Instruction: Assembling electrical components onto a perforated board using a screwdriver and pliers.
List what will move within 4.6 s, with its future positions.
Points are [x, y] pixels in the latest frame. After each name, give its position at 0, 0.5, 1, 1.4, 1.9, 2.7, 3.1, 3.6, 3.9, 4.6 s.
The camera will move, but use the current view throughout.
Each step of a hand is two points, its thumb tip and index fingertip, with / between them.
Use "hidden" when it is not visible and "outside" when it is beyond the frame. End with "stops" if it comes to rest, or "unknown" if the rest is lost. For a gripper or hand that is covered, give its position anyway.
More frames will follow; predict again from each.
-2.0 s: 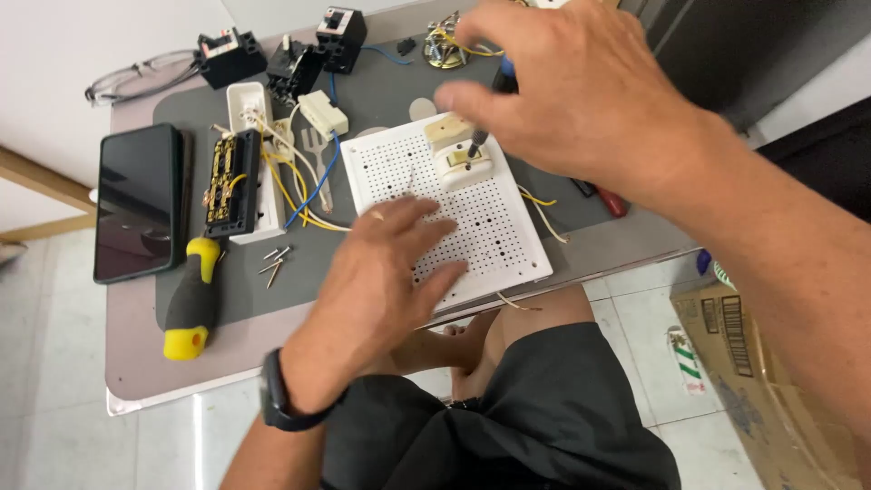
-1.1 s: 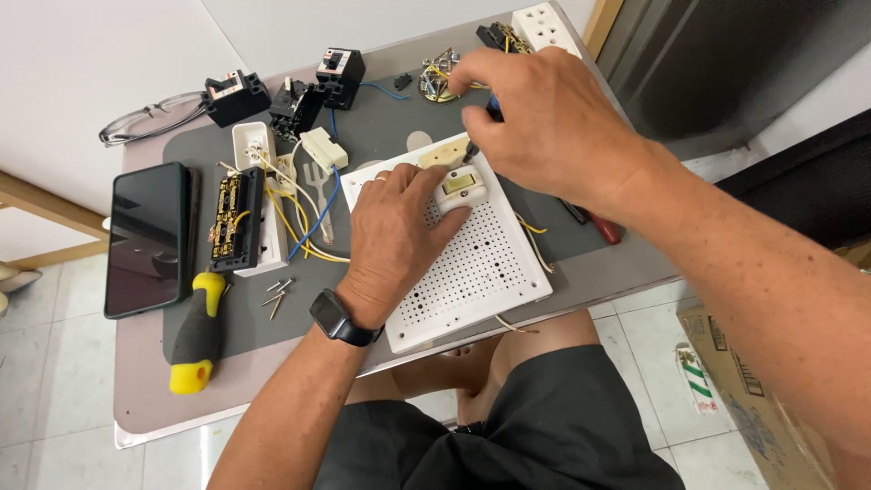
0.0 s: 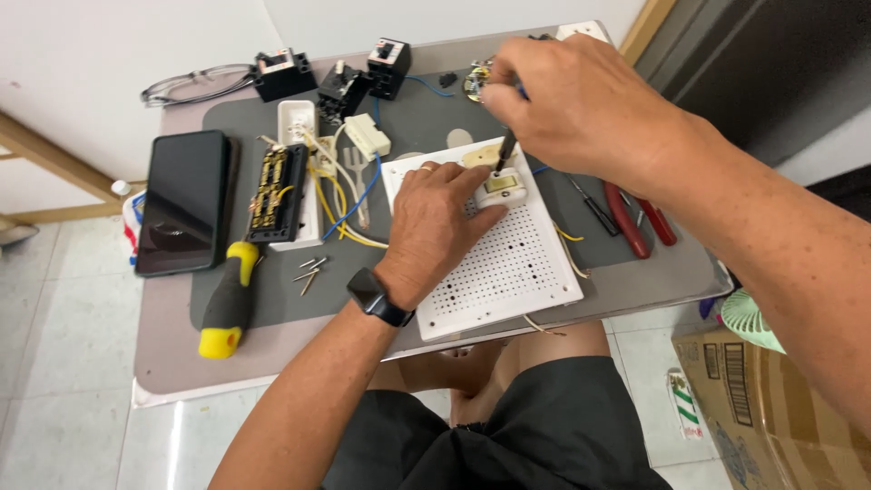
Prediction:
right hand: [494, 88]/[501, 96] [506, 93]/[489, 105] [509, 92]/[487, 84] [492, 96]/[489, 81] [498, 78]/[501, 101] [522, 98]/[498, 87] [513, 104]/[486, 82] [516, 76]/[513, 86] [520, 84]/[517, 94] [499, 81]/[519, 96]

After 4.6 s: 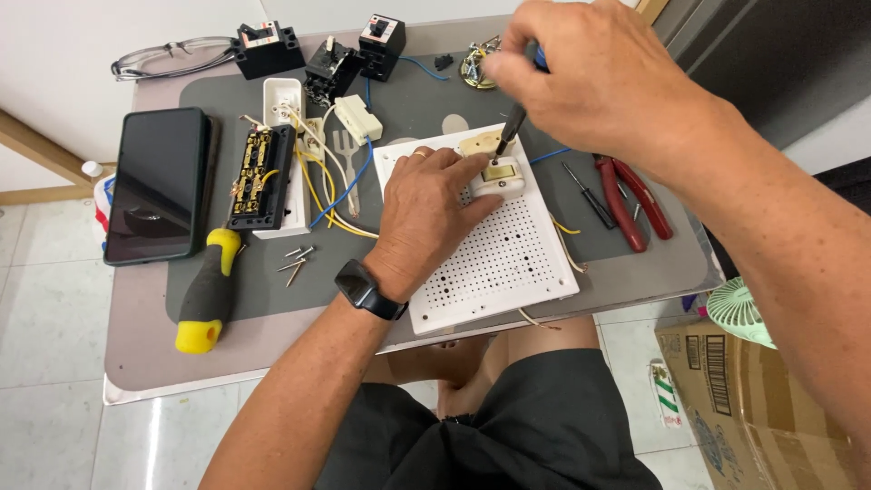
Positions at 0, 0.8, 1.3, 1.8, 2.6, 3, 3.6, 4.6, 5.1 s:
black screwdriver with blue cap: [519, 112] [515, 105] [520, 104] [516, 103] [510, 110] [516, 108] [508, 117] [703, 93] [722, 182]
white switch with yellow and white wires: [498, 177] [498, 177] [498, 177] [498, 177] [498, 177] [498, 177] [498, 177] [498, 151] [479, 101]
left hand: [498, 199]/[486, 160] [500, 202]/[485, 163] [499, 200]/[486, 161] [500, 203]/[485, 161] [498, 201]/[484, 163] [495, 200]/[482, 161] [494, 203]/[481, 160] [489, 174]/[489, 126] [456, 128]/[446, 82]
right hand: [502, 62]/[522, 79] [488, 58]/[506, 71] [521, 57]/[500, 66] [518, 69]/[496, 61] [512, 73]/[491, 56] [531, 84]/[495, 57] [521, 97]/[486, 66] [743, 67]/[740, 72] [770, 175]/[761, 164]

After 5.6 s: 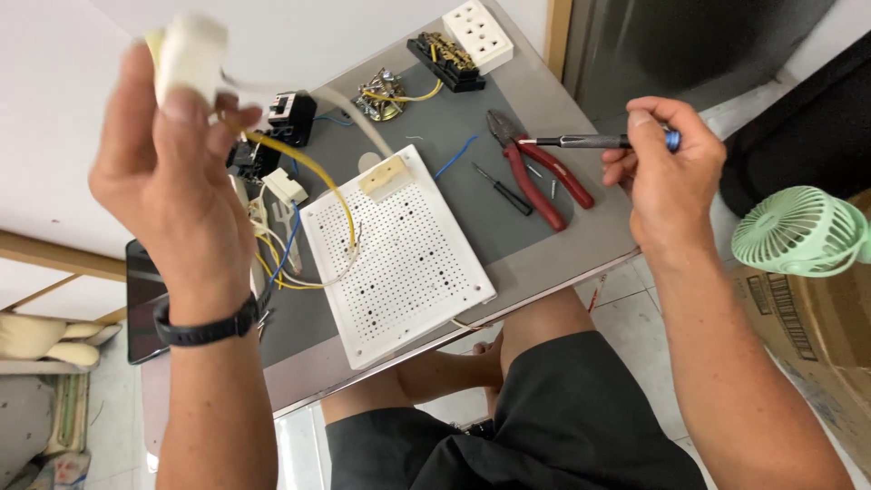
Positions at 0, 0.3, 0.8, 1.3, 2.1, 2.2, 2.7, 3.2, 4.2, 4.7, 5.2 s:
black screwdriver with blue cap: [599, 142] [602, 140] [618, 130] [619, 131] [611, 130] [609, 133] [605, 136] [605, 137] [611, 133] [590, 144] [598, 139]
white switch with yellow and white wires: [189, 61] outside [494, 151] [484, 140] outside [411, 3] [442, 13] [458, 32] stops
beige fuse cover: [382, 176] [382, 176] [382, 176] [382, 176] [382, 176] [382, 176] [382, 176] [382, 176] [382, 176] [395, 166] [428, 110]
left hand: [181, 92]/[149, 43] [277, 19]/outside [496, 125]/[502, 146] [497, 105]/[486, 139] outside outside [461, 5]/outside [424, 57]/[411, 79] [384, 153]/[376, 137] [388, 179]/[367, 192] [412, 133]/[393, 140]
right hand: [636, 116]/[626, 109] [639, 112]/[629, 108] [660, 106]/[649, 102] [663, 107]/[649, 103] [653, 105]/[641, 102] [649, 108]/[639, 104] [641, 113]/[632, 108] [643, 114]/[633, 110] [644, 109]/[656, 90] [625, 118]/[623, 103] [635, 115]/[637, 97]

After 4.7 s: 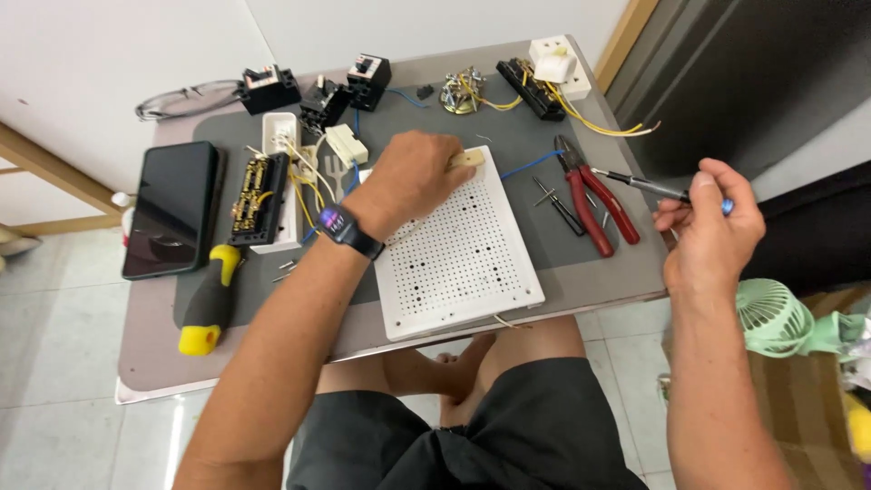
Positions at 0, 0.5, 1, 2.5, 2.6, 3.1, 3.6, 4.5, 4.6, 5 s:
black screwdriver with blue cap: [661, 191] [672, 188] [614, 159] [472, 141] [469, 144] [459, 142] [454, 145] stops
beige fuse cover: [465, 159] [507, 119] [519, 162] stops
left hand: [470, 167]/[444, 173] [499, 134]/[479, 134] [480, 195]/[472, 167] [453, 191]/[454, 172] [452, 191]/[453, 174] [443, 193]/[451, 174] [451, 192]/[454, 167] [454, 188]/[456, 170] [457, 189]/[458, 169] [462, 192]/[458, 173]
right hand: [702, 177]/[701, 165] [715, 176]/[717, 163] [641, 130]/[681, 84] [481, 119]/[451, 94] [466, 124]/[449, 106] [446, 109]/[443, 118] [460, 122]/[425, 84] [452, 111]/[433, 101] [463, 132]/[423, 92] [441, 127]/[425, 93]

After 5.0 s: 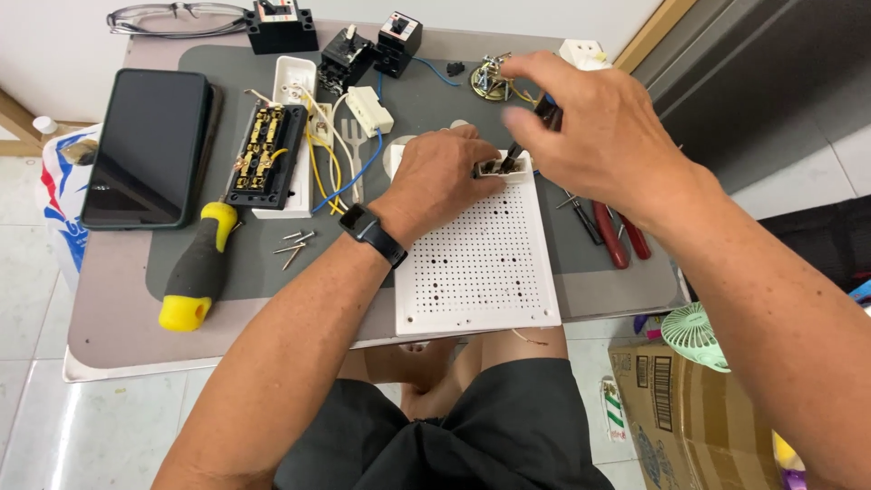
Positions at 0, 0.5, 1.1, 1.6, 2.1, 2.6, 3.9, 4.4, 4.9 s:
black screwdriver with blue cap: [525, 136] [533, 135] [539, 142] [532, 137] [530, 134] [532, 134] [598, 97] [571, 259] [557, 278]
white fuse holder with blue and white wires: [502, 169] [501, 170] [502, 168] [505, 169] [502, 169] [503, 166] [494, 123] [490, 96] outside
left hand: [498, 183]/[495, 163] [498, 184]/[500, 159] [489, 191]/[507, 132] [493, 184]/[509, 137] [500, 186]/[484, 174] [505, 180]/[481, 173] [508, 139]/[518, 102] [514, 104]/[512, 71] outside
right hand: [522, 113]/[507, 71] [544, 88]/[529, 96] [548, 98]/[541, 108] [558, 118]/[516, 80] [537, 95]/[513, 81] [512, 110]/[521, 76] [605, 71]/[583, 36] [600, 246]/[597, 217] [576, 283]/[572, 260]

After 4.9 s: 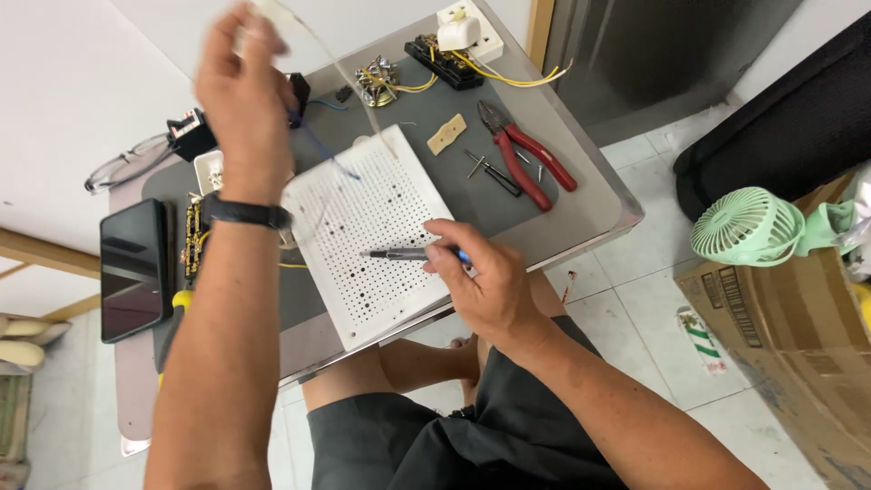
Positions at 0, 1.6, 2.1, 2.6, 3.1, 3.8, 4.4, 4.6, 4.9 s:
black screwdriver with blue cap: [415, 253] [626, 102] [617, 116] [595, 115] [595, 125] [586, 132] [585, 132] [579, 133] [577, 132]
white fuse holder with blue and white wires: [268, 14] hidden [464, 117] [465, 130] stops
white perforated board: [374, 237] [392, 248] [392, 248] [373, 245] [378, 258] stops
black circuit breaker with white label: [294, 95] [294, 95] [294, 95] [294, 95] [294, 95] [288, 89] [366, 204] [369, 222] [379, 262]
left hand: [262, 23]/[264, 11] outside [438, 131]/[471, 92] [429, 347]/[407, 272] [333, 337]/[350, 285] [293, 116]/[286, 46] [335, 249]/[364, 227] [353, 270]/[366, 244] [389, 290]/[351, 223]
right hand: [434, 251]/[427, 231] [670, 106]/[669, 89] [648, 111]/[651, 94] [638, 119]/[633, 100] [633, 125]/[604, 142] [626, 121]/[619, 101] [621, 122]/[615, 101] [616, 118]/[610, 104] [614, 118]/[608, 104]

